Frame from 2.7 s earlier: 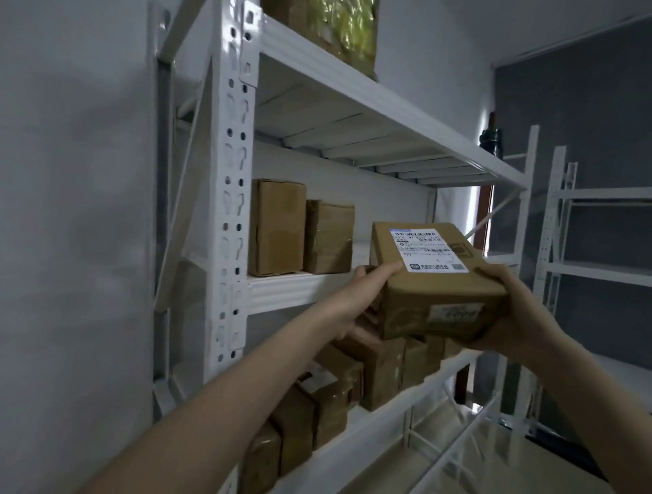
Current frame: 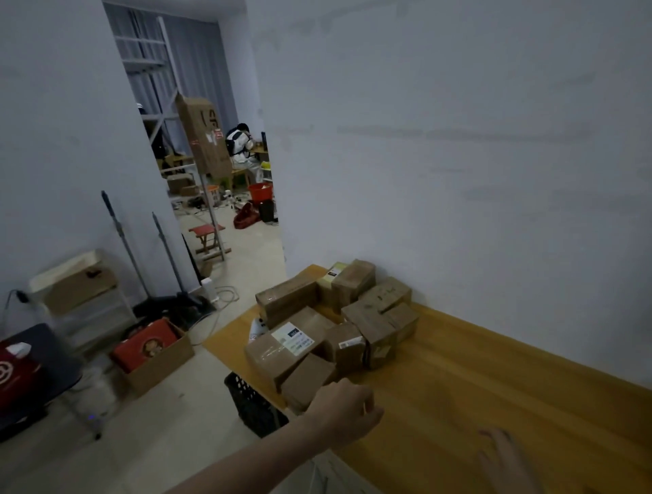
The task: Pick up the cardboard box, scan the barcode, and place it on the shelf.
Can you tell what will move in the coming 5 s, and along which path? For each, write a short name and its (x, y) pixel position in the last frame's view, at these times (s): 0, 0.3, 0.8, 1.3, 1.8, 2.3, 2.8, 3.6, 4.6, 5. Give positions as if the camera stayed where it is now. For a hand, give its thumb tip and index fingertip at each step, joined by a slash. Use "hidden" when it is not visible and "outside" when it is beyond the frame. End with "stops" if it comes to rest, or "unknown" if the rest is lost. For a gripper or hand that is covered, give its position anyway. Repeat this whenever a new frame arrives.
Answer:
long cardboard box marked 4-2-3: (287, 298) (287, 298) (287, 298) (287, 298) (291, 298) (300, 299) (295, 286) (393, 450) outside outside
left hand: (386, 404)/(372, 404) (327, 356)/(323, 358) (279, 311)/(277, 309) (262, 297)/(265, 294) (232, 296)/(241, 290) (238, 289)/(248, 282) (261, 272)/(270, 266) (332, 405)/(359, 380) outside/(580, 464) (547, 459)/(554, 426)
right hand: (469, 453)/(465, 424) (404, 381)/(401, 363) (316, 329)/(316, 320) (294, 322)/(304, 316) (255, 289)/(285, 285) (263, 294)/(289, 289) (280, 286)/(291, 279) (325, 481)/(377, 474) outside outside

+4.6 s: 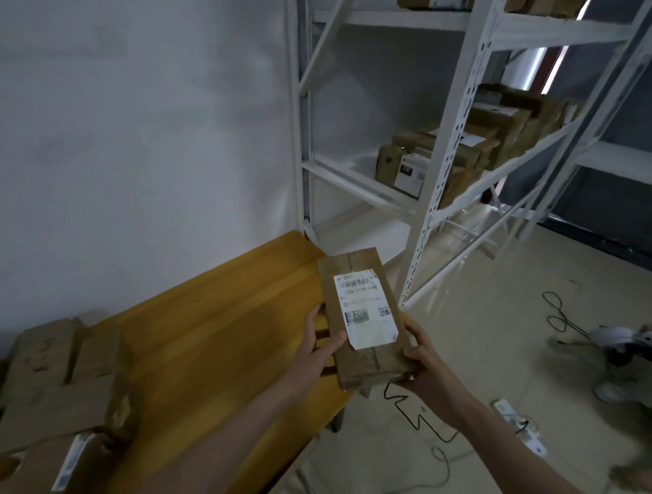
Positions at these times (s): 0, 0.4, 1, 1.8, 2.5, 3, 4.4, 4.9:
long cardboard box marked 4-2-3: (364, 318) (332, 310) (312, 304) (309, 301) (310, 304) (312, 300) (359, 285) (518, 299)
black handheld barcode scanner: (352, 318) (352, 318) (352, 318) (355, 286) (344, 280) (362, 285) hidden (361, 308)
left hand: (349, 333)/(327, 303) (315, 320)/(298, 298) (306, 319)/(284, 304) (316, 305)/(285, 297) (312, 319)/(287, 300) (318, 311)/(290, 297) (355, 309)/(327, 283) (507, 310)/(478, 277)
right hand: (401, 353)/(391, 321) (361, 331)/(354, 311) (361, 308)/(365, 308) (352, 296)/(354, 296) (338, 293)/(338, 290) (357, 295)/(359, 294) (389, 291)/(378, 265) (558, 316)/(538, 285)

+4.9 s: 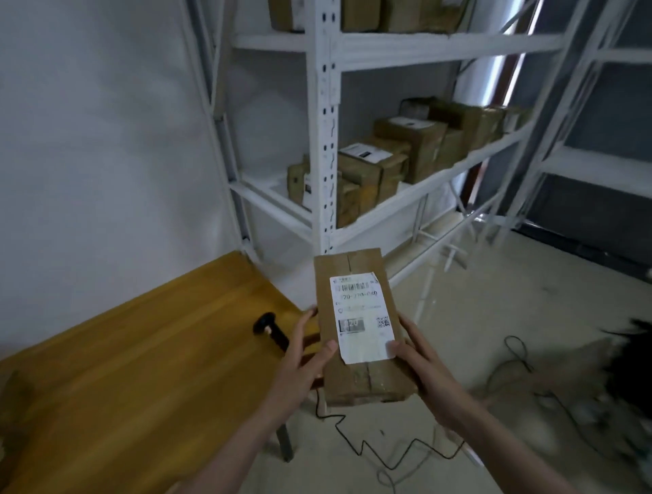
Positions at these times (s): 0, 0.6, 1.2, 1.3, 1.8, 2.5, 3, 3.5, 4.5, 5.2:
long cardboard box marked 4-2-3: (362, 326) (541, 218) (556, 79) (549, 56) (521, 11) (478, 10) (477, 13) hidden hidden hidden
left hand: (335, 340)/(317, 305) (513, 211)/(491, 193) (543, 54)/(511, 61) (535, 31)/(504, 40) outside (460, 13)/(454, 2) (443, 93)/(432, 84) (352, 292)/(325, 290) outside outside
right hand: (385, 345)/(385, 310) (570, 216)/(555, 200) (582, 66)/(565, 77) (575, 40)/(554, 57) outside/(517, 12) (472, 19)/(466, 16) (463, 73)/(464, 56) (381, 242)/(356, 220) (141, 438)/(124, 405) outside

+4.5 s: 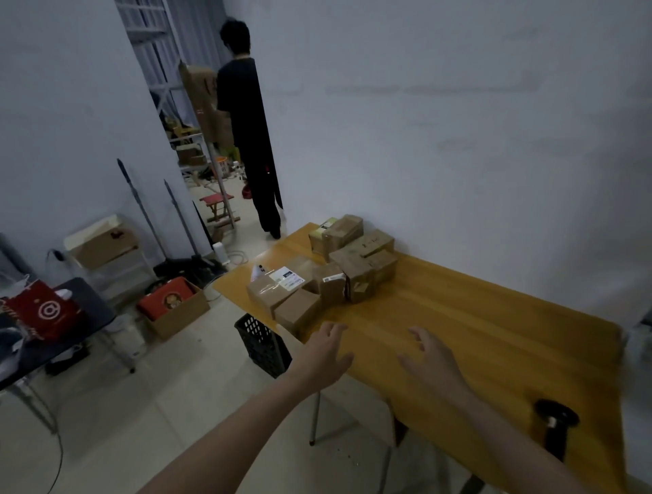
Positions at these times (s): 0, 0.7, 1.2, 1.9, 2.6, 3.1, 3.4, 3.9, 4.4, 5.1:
flat cardboard box marked 3-2-2: (352, 272) (352, 272) (351, 264) (356, 254) (376, 296) (462, 355) (477, 371) (453, 339) (457, 333) (522, 371)
black handheld barcode scanner: (556, 426) (556, 426) (556, 426) (556, 426) (556, 426) (556, 426) (556, 426) (554, 431) (553, 416) (574, 399)
left hand: (356, 349)/(347, 318) (340, 267)/(339, 256) (340, 260)/(340, 253) (304, 256)/(304, 250) (342, 299)/(336, 283) (427, 358)/(425, 330) (441, 374)/(441, 344) (441, 353)/(425, 318) (456, 354)/(427, 318) (518, 391)/(490, 345)
right hand: (396, 350)/(408, 325) (351, 273)/(372, 262) (346, 272)/(363, 257) (349, 264)/(373, 245) (387, 322)/(406, 310) (474, 391)/(488, 383) (527, 427)/(510, 420) (540, 434)/(554, 450) (538, 416)/(541, 422) (546, 416)/(559, 400)

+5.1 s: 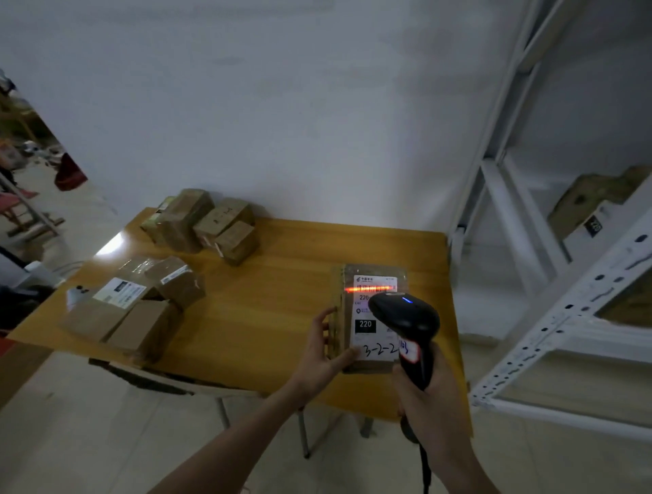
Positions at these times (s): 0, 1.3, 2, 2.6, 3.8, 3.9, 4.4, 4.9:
flat cardboard box marked 3-2-2: (371, 318) (324, 298) (594, 440) hidden hidden hidden hidden hidden
black handheld barcode scanner: (410, 334) (416, 340) (421, 344) stops
left hand: (364, 348)/(338, 305) (316, 326)/(283, 294) (534, 456)/(521, 390) unknown
right hand: (386, 368)/(393, 351) (410, 330)/(424, 334) outside unknown

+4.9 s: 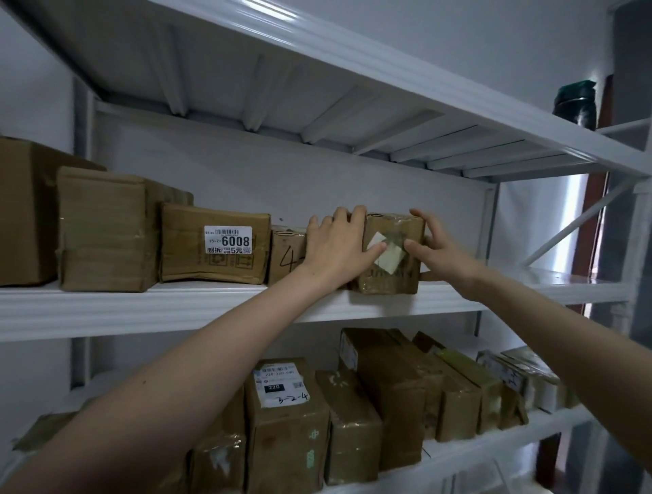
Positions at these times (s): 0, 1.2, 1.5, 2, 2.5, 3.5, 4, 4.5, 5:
flat cardboard box marked 3-2-2: (389, 254) (370, 270) hidden hidden hidden hidden hidden hidden hidden
left hand: (385, 240)/(361, 209) outside outside unknown
right hand: (406, 242)/(409, 210) outside outside unknown

